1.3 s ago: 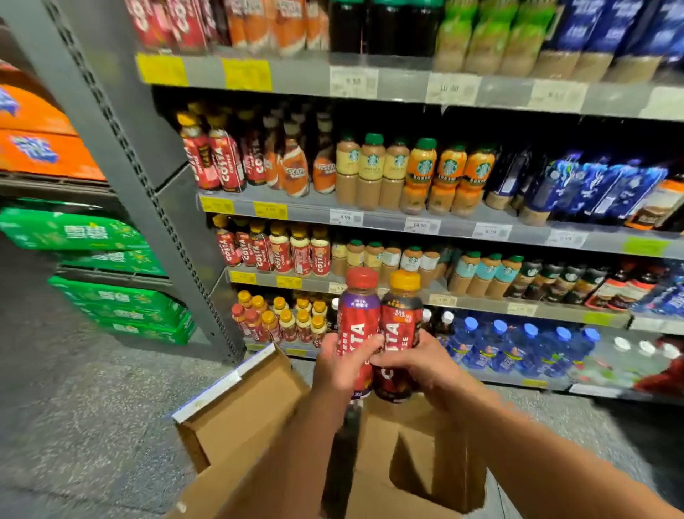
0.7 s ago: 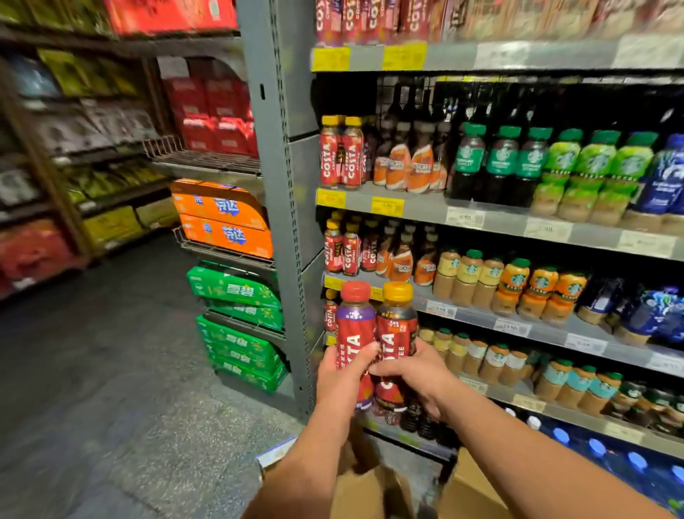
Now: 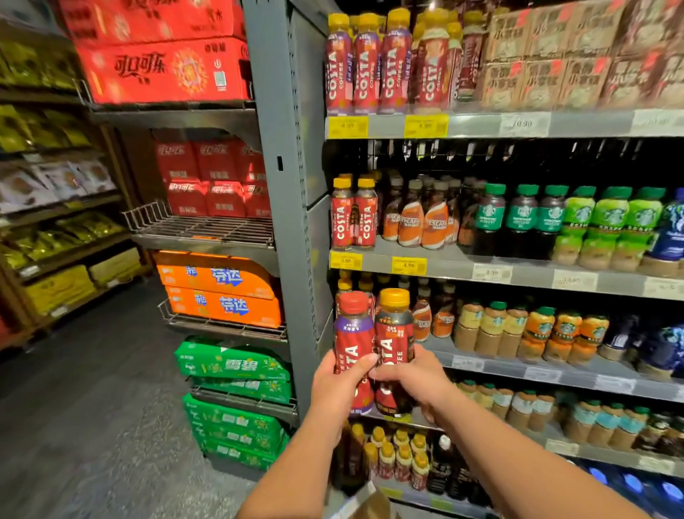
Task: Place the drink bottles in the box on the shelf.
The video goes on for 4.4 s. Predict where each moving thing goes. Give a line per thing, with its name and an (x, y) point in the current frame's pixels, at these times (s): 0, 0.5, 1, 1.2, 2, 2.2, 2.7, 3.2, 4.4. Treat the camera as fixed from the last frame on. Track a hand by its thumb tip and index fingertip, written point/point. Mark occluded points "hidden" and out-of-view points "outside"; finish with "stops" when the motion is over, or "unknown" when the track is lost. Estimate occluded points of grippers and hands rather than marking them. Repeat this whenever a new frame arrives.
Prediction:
red-capped Costa bottle with purple and red label: (354, 351) (370, 254) (375, 215) (371, 214) (368, 226) (370, 222) (384, 180) (416, 90) (419, 47)
yellow-capped dark Costa coffee bottle: (393, 350) (402, 248) (400, 205) (403, 205) (387, 216) (389, 211) hidden hidden hidden
left hand: (375, 357)/(364, 346) (387, 251)/(378, 246) (390, 213)/(375, 211) (386, 213)/(372, 211) (386, 225)/(366, 225) (387, 220)/(367, 221) (400, 185)/(384, 184) (405, 94)/(400, 101) (399, 40)/(409, 76)
right hand: (368, 377)/(379, 354) (383, 269)/(392, 253) (387, 227)/(395, 212) (383, 222)/(396, 209) (377, 237)/(390, 224) (387, 230)/(394, 218) (374, 214)/(382, 195) (393, 131)/(402, 117) (405, 80)/(414, 72)

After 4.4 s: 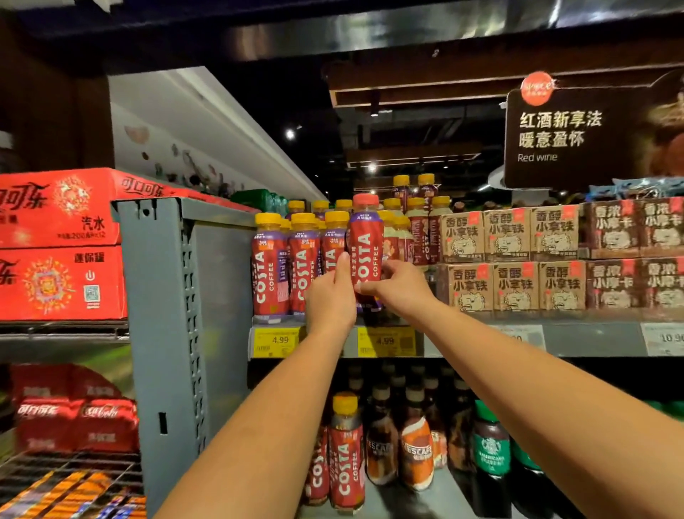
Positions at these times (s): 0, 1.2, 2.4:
yellow-capped Costa latte bottle with cream and red label: (389, 248) (395, 260) (405, 260)
left hand: (340, 250)/(357, 289) (383, 286)/(350, 277) (378, 284)/(361, 290)
right hand: (352, 285)/(363, 271) (389, 294)/(394, 284) (402, 287)/(412, 284)

